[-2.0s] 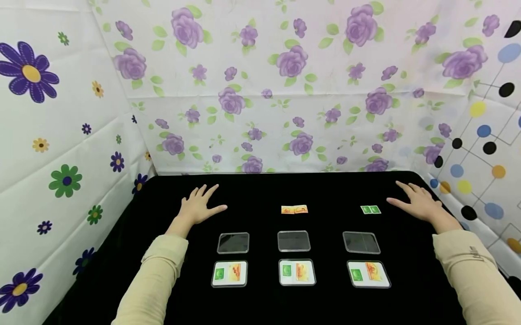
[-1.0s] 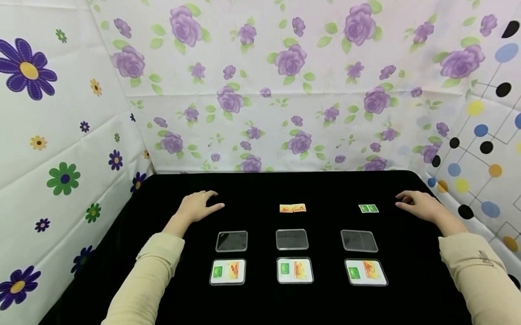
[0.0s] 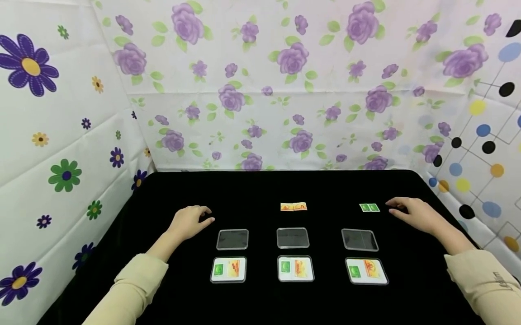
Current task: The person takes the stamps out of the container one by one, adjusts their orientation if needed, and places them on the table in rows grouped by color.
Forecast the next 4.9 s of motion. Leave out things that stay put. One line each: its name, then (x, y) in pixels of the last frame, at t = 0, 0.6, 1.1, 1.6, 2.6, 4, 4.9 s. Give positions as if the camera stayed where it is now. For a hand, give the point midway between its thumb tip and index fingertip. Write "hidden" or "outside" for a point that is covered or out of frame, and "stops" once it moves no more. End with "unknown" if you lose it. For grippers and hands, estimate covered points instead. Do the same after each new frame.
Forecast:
left hand: (211, 215) (210, 228) (209, 242) (211, 257) (216, 266) stops
right hand: (381, 207) (374, 214) (357, 222) (346, 232) (308, 243) (256, 259) (225, 259)

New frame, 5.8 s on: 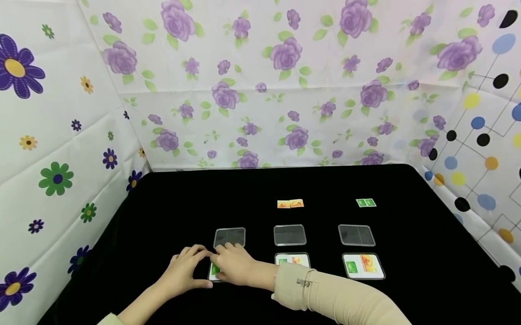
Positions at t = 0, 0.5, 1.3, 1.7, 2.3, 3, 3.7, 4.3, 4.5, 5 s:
green stamp: (215, 269) (215, 269) (215, 269) (213, 272) (213, 271) (214, 269) (220, 269) (225, 267) (230, 265) (251, 259)
right hand: (213, 266) (213, 266) (213, 267) (213, 264) (213, 262) (215, 259) (221, 260) (224, 260) (230, 258) (250, 252)

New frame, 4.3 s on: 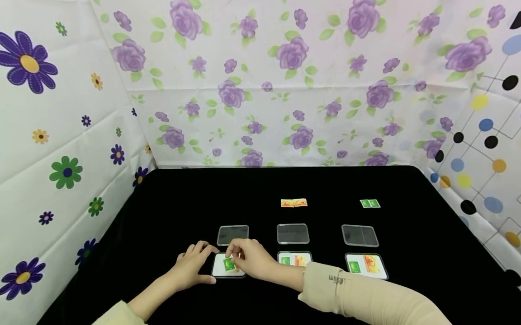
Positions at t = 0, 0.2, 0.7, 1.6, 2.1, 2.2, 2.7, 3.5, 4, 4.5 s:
green stamp: (229, 264) (234, 261) (254, 256) (285, 246) (305, 232) (309, 228) (325, 213) (346, 199) (354, 201) (358, 202)
right hand: (228, 256) (233, 254) (253, 250) (283, 241) (303, 227) (307, 223) (323, 208) (343, 195) (349, 196) (353, 197)

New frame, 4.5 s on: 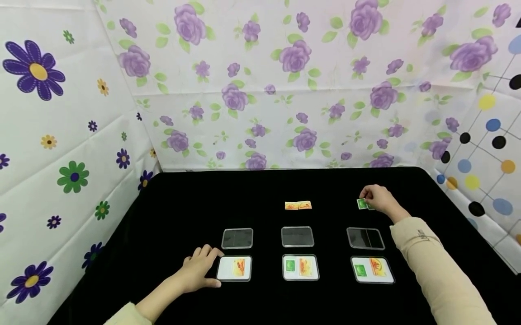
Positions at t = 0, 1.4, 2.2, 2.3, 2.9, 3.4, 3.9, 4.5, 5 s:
right hand: (357, 199) (360, 199) (347, 200) (344, 201) (311, 214) (292, 230) (279, 238) (258, 255) (244, 262)

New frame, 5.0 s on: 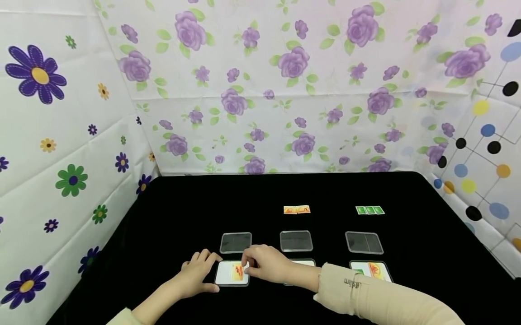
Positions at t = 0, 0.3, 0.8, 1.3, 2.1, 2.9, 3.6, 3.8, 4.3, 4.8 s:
orange and yellow stamp: (237, 272) (237, 272) (237, 271) (237, 271) (239, 271) (238, 271) (242, 261) (245, 254) (252, 247) (259, 241)
right hand: (242, 266) (235, 270) (233, 271) (234, 273) (236, 269) (234, 266) (241, 255) (245, 249) (252, 241) (260, 235)

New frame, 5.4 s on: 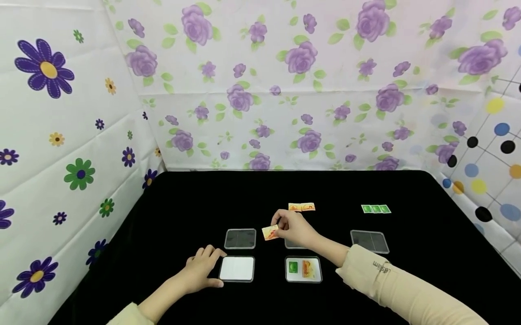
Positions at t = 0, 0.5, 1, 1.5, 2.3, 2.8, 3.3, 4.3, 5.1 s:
orange and yellow stamp: (270, 233) (274, 227) (276, 228) (277, 214) (280, 205) stops
right hand: (271, 228) (274, 223) (274, 221) (275, 209) (279, 201) stops

